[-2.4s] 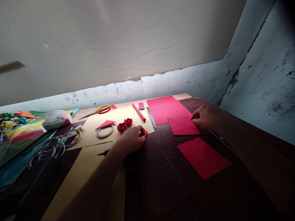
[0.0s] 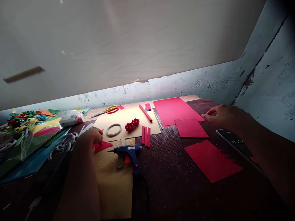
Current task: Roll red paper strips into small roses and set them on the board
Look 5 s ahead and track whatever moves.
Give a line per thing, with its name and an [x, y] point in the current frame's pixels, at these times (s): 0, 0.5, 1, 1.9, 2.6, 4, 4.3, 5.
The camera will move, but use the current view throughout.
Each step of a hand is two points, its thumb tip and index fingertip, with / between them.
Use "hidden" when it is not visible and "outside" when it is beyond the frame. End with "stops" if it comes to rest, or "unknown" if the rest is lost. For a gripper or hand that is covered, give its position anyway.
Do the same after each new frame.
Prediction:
red triangular paper pieces: [103, 146] [104, 144] [110, 137] stops
red paper square: [213, 160] [213, 160] [213, 160] [213, 160] [213, 160] [216, 160] [211, 157] [167, 139]
left hand: [102, 141]/[102, 135] [101, 141]/[105, 130] [108, 136]/[111, 132] [103, 136]/[104, 136] [105, 139]/[107, 136] [216, 181]/[205, 167] [200, 166]/[196, 158] [164, 128]/[166, 131]
right hand: [203, 118]/[208, 119] [202, 119]/[206, 121] [200, 120]/[205, 122] [198, 120]/[203, 123] [203, 147]/[199, 140] [205, 148]/[203, 145] unknown

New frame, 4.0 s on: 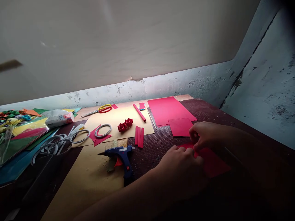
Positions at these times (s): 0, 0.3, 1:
red paper square: [206, 160] [202, 157] [160, 140]
left hand: [206, 181]/[196, 167] [192, 167]/[188, 159] [157, 129]/[158, 132]

